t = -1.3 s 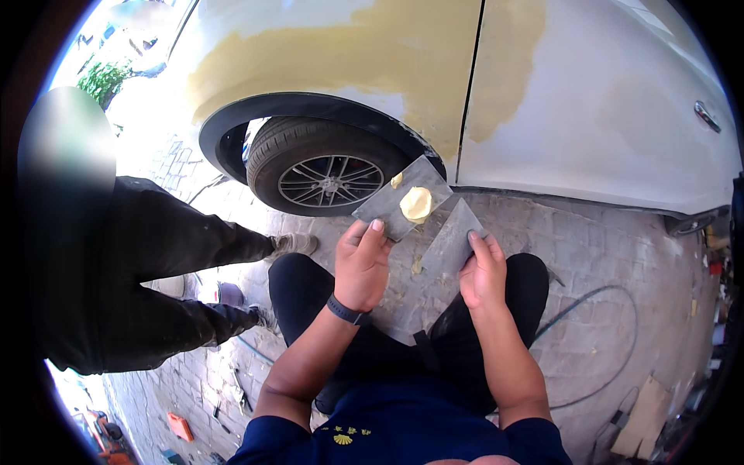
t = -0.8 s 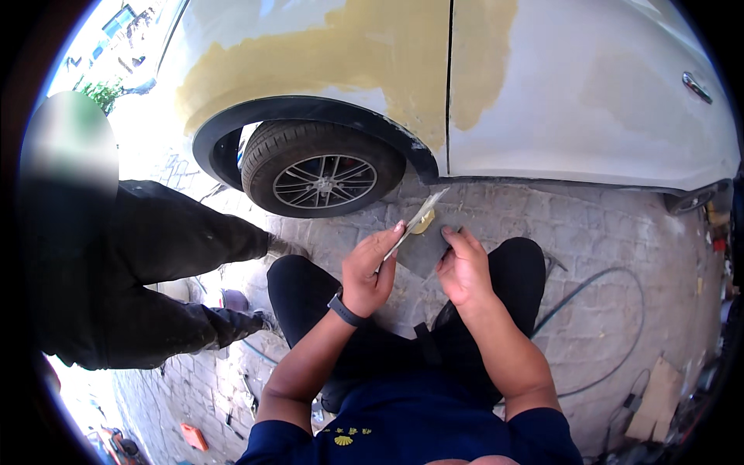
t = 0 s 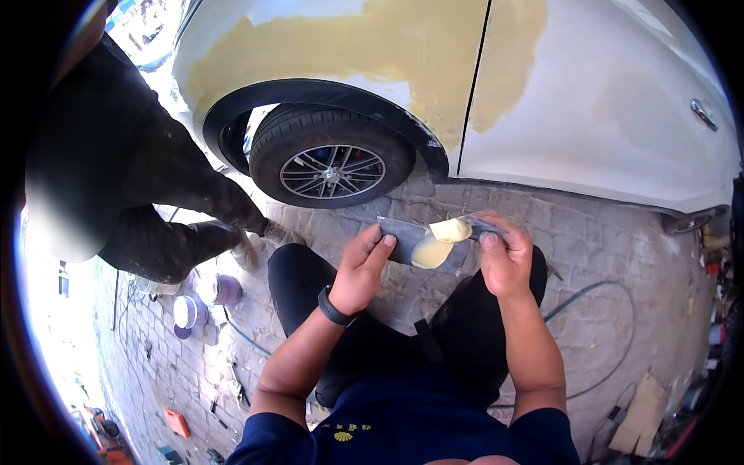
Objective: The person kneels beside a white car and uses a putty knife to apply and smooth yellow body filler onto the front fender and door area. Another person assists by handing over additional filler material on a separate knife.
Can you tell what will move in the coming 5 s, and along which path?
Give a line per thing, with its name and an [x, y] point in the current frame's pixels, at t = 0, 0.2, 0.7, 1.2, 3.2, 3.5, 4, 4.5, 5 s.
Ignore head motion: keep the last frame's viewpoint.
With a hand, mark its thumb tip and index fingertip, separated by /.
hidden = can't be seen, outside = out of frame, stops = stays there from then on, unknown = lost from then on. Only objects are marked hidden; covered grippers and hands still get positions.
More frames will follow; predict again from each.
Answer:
metal putty knife with yellow filler: [413, 244] [410, 242] [408, 227] [429, 268] [397, 234] [401, 235] [395, 229] [412, 229] [378, 207]
gray metal putty spreader: [471, 228] [451, 231] [451, 228] [461, 222] [539, 46] [512, 121] [494, 159] [459, 200] [454, 216]
left hand: [389, 238]/[395, 244] [383, 229]/[394, 230] [396, 236]/[406, 233] [406, 267]/[399, 274] [376, 228]/[385, 228] [378, 229]/[388, 227] [370, 225]/[381, 219] [381, 220]/[395, 217] [354, 211]/[367, 206]
right hand: [482, 237]/[473, 220] [462, 243]/[452, 232] [463, 223]/[457, 214] [468, 227]/[463, 213] [543, 34]/[548, 34] [511, 112]/[518, 105] [500, 147]/[500, 145] [475, 190]/[470, 185] [465, 204]/[458, 201]

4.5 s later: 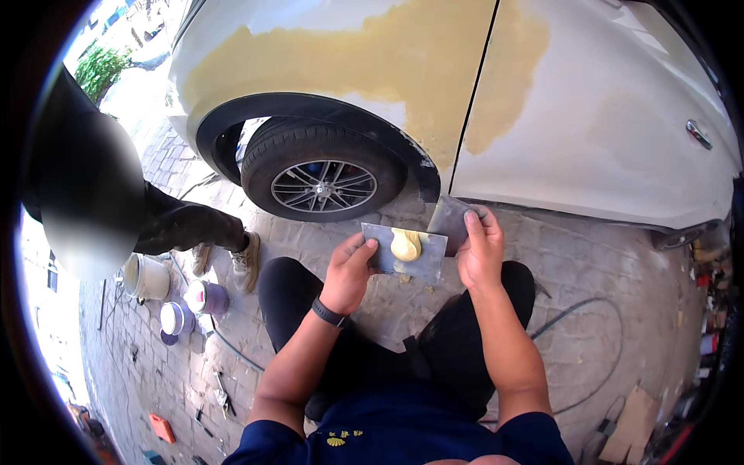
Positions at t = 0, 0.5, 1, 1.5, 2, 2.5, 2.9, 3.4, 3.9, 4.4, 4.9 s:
metal putty knife with yellow filler: [403, 251] [370, 227] [376, 228] [384, 229] [374, 232] [395, 234] [396, 236] [398, 237] [399, 236] [397, 238] [393, 238]
gray metal putty spreader: [451, 223] [445, 237] [408, 243] [401, 242] [474, 197] outside [532, 5] [534, 32] [530, 60] [518, 83] [507, 112]
left hand: [372, 241]/[387, 238] [346, 230]/[358, 226] [363, 234]/[372, 229] [368, 232]/[378, 234] [361, 231]/[371, 229] [379, 232]/[389, 228] [378, 235]/[389, 231] [380, 236]/[390, 233] [379, 237]/[389, 235] [377, 238]/[387, 235] [374, 239]/[383, 239]
right hand: [468, 214]/[463, 208] [457, 226]/[450, 222] [417, 259]/[401, 243] [415, 259]/[401, 243] [480, 200]/[475, 187] [549, 13]/outside [539, 23]/outside [528, 47]/[514, 24] [519, 70]/[508, 50] [508, 91]/[498, 76] [493, 117]/[487, 106]

